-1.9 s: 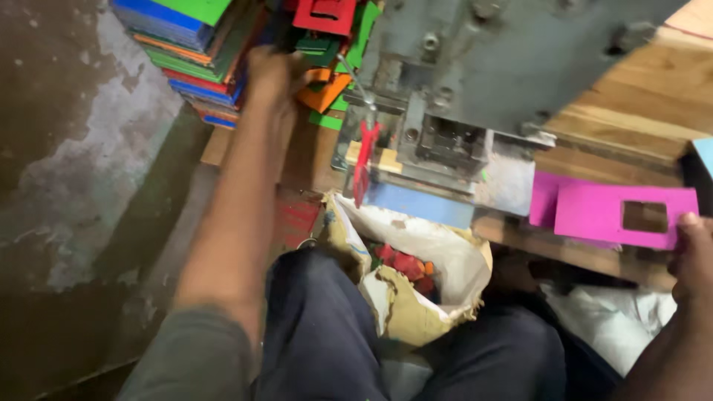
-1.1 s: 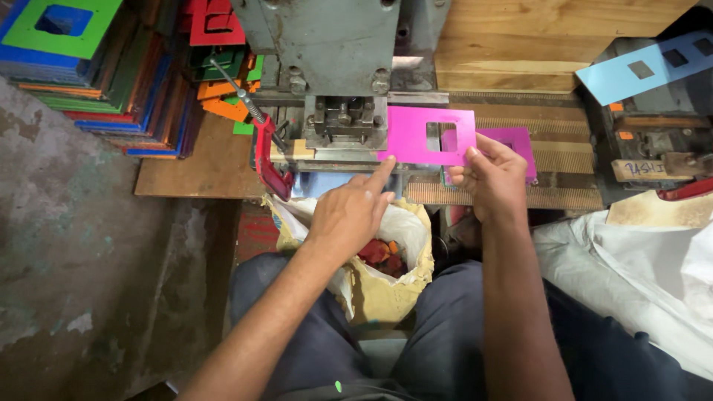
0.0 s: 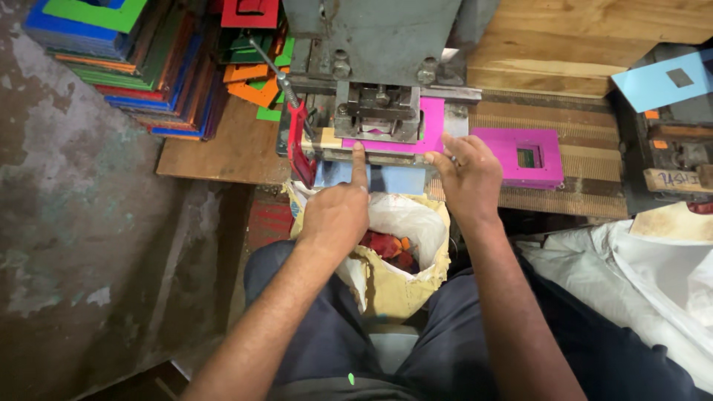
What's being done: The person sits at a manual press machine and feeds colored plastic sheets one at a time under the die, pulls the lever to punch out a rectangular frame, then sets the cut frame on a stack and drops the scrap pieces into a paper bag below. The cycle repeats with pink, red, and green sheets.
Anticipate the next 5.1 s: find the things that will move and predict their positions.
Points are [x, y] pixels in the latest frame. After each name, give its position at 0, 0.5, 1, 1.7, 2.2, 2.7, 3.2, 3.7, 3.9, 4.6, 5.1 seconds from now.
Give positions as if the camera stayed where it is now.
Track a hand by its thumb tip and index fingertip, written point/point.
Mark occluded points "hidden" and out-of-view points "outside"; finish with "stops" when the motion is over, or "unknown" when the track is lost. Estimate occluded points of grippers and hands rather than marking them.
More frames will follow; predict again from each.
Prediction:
pink plastic sheet: [393, 125] [394, 124] [389, 123] [389, 125] [390, 123] [392, 124] [389, 197] [212, 155] [225, 87] hidden hidden
pink plastic sheet: [516, 155] [516, 155] [516, 155] [516, 155] [516, 155] [516, 155] [516, 155] [516, 155] [526, 152] [525, 140] [459, 137]
left hand: [361, 199]/[352, 145] [352, 201]/[350, 144] [348, 197]/[346, 141] [356, 194]/[348, 142] [359, 194]/[348, 144] [364, 195]/[349, 144] [353, 200]/[350, 209] [171, 196]/[173, 199] [203, 119]/[206, 125] [214, 113]/[216, 112] [416, 204]/[418, 154]
right hand: [429, 154]/[444, 136] [426, 153]/[442, 135] [424, 153]/[439, 133] [427, 150]/[444, 133] [429, 139]/[440, 124] [431, 140]/[440, 124] [450, 199]/[444, 186] [539, 159]/[553, 172] [561, 162]/[572, 164] [572, 163]/[563, 150] [497, 153]/[497, 134]

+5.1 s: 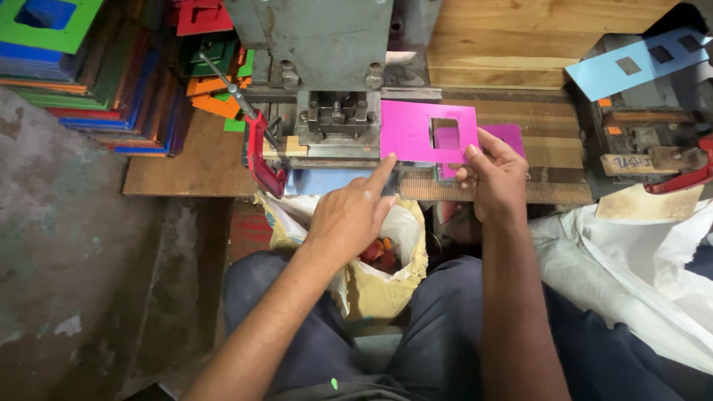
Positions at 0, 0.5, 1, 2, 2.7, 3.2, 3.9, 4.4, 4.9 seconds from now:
pink plastic sheet: [429, 133] [416, 130] [384, 128] [358, 130] [359, 130] [360, 128] [361, 128] [378, 154] [380, 202]
left hand: [392, 202]/[389, 152] [377, 199]/[373, 153] [349, 209]/[342, 156] [329, 206]/[314, 154] [338, 204]/[315, 154] [342, 206]/[316, 154] [341, 203]/[318, 155] [331, 184]/[318, 175] [339, 228]/[344, 223]
right hand: [468, 147]/[467, 128] [453, 143]/[465, 122] [421, 156]/[434, 132] [395, 154]/[407, 136] [395, 154]/[410, 135] [402, 145]/[413, 126] [401, 141]/[412, 124] [423, 165]/[425, 150] [447, 214]/[445, 202]

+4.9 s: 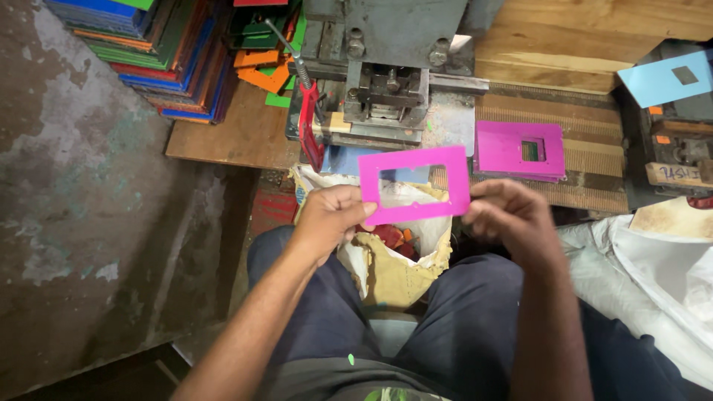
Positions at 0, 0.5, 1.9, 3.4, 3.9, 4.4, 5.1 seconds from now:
pink plastic sheet: [414, 186] [335, 220] [256, 32] stops
pink plastic sheet: [520, 148] [524, 149] [588, 129] [469, 118] [469, 118] [463, 118] [450, 116]
left hand: [372, 207]/[377, 203] [285, 246]/[286, 249] [253, 53]/[257, 57] [416, 182]/[423, 138] [418, 186]/[422, 136] [416, 187]/[418, 136] [417, 188]/[405, 136]
right hand: [480, 205]/[478, 193] [546, 153]/[559, 160] [606, 182]/[601, 168] [499, 151]/[513, 119] [500, 152]/[514, 126] [495, 152]/[510, 128] [483, 151]/[499, 128]

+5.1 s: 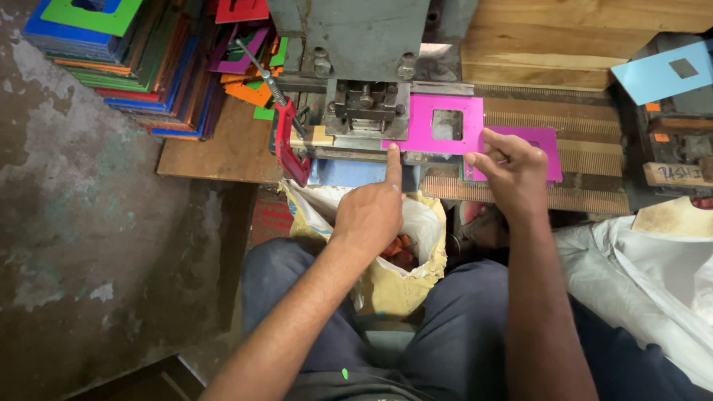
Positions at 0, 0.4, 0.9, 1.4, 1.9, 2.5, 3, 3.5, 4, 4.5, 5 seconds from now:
pink plastic sheet: [433, 124] [399, 122] [384, 122] [388, 122] [386, 123] [387, 123] [384, 123] [387, 123] [403, 156] [376, 242] [227, 323]
left hand: [403, 198]/[388, 146] [379, 196]/[350, 144] [364, 194]/[338, 144] [364, 192]/[339, 146] [364, 192]/[338, 144] [364, 197]/[338, 145] [367, 199]/[333, 143] [356, 219]/[330, 170] [353, 204]/[336, 183] [323, 202]/[338, 202] [115, 209]/[180, 181]
right hand: [469, 158]/[486, 132] [436, 153]/[447, 131] [423, 152]/[436, 134] [422, 156]/[437, 139] [423, 156]/[438, 138] [423, 158]/[442, 137] [440, 140]/[453, 125] [431, 124]/[444, 115] [446, 162]/[448, 150] [438, 270]/[432, 278] [343, 355]/[315, 393]

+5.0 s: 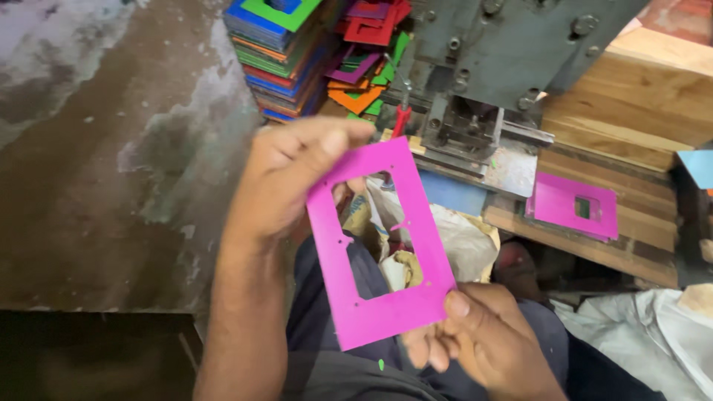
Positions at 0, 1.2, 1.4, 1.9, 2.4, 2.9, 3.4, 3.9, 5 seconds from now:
pink plastic sheet: [381, 243] outside [8, 348] [279, 274] [307, 107] [351, 70] [350, 57] [357, 63] [357, 63]
pink plastic sheet: [574, 206] [574, 206] [574, 206] [574, 206] [574, 206] [574, 206] [574, 206] [574, 206] [532, 167]
left hand: [338, 135]/[366, 132] outside/[85, 164] outside/[86, 161] [223, 232]/[252, 200] [286, 151]/[290, 153] [351, 110]/[353, 113] [351, 80]/[348, 83] [349, 76]/[345, 83] [475, 214]/[476, 172]
right hand: [456, 298]/[416, 331] [395, 379]/[369, 380] [404, 376]/[382, 379] [422, 304]/[428, 337] [426, 232]/[412, 248] [468, 258]/[458, 267] [496, 263]/[484, 270] [618, 220]/[635, 240] [572, 190]/[559, 191]

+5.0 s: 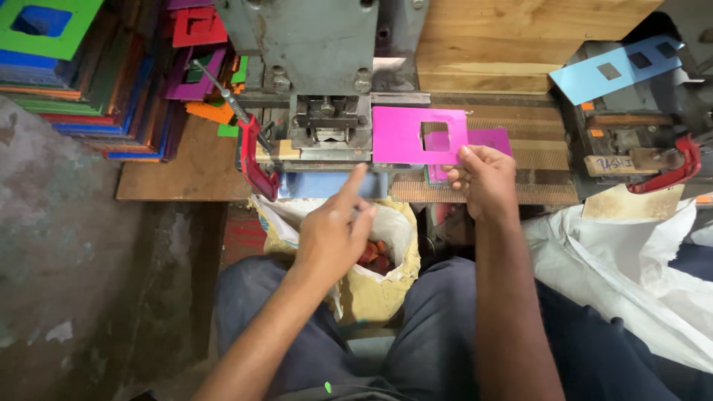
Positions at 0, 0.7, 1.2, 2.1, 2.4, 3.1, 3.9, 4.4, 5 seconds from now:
pink plastic sheet: [420, 135] [408, 132] [405, 131] [406, 130] [404, 130] [377, 130] [349, 132] stops
left hand: [371, 211]/[358, 166] [380, 207]/[371, 154] [380, 209]/[367, 153] [384, 211]/[366, 154] [384, 210]/[364, 154] [373, 207]/[338, 155] [344, 205]/[307, 154] stops
right hand: [463, 147]/[453, 151] [448, 159]/[454, 135] [448, 158]/[454, 141] [448, 159]/[454, 146] [447, 158]/[452, 145] [421, 155]/[425, 144] [394, 158]/[399, 148] stops

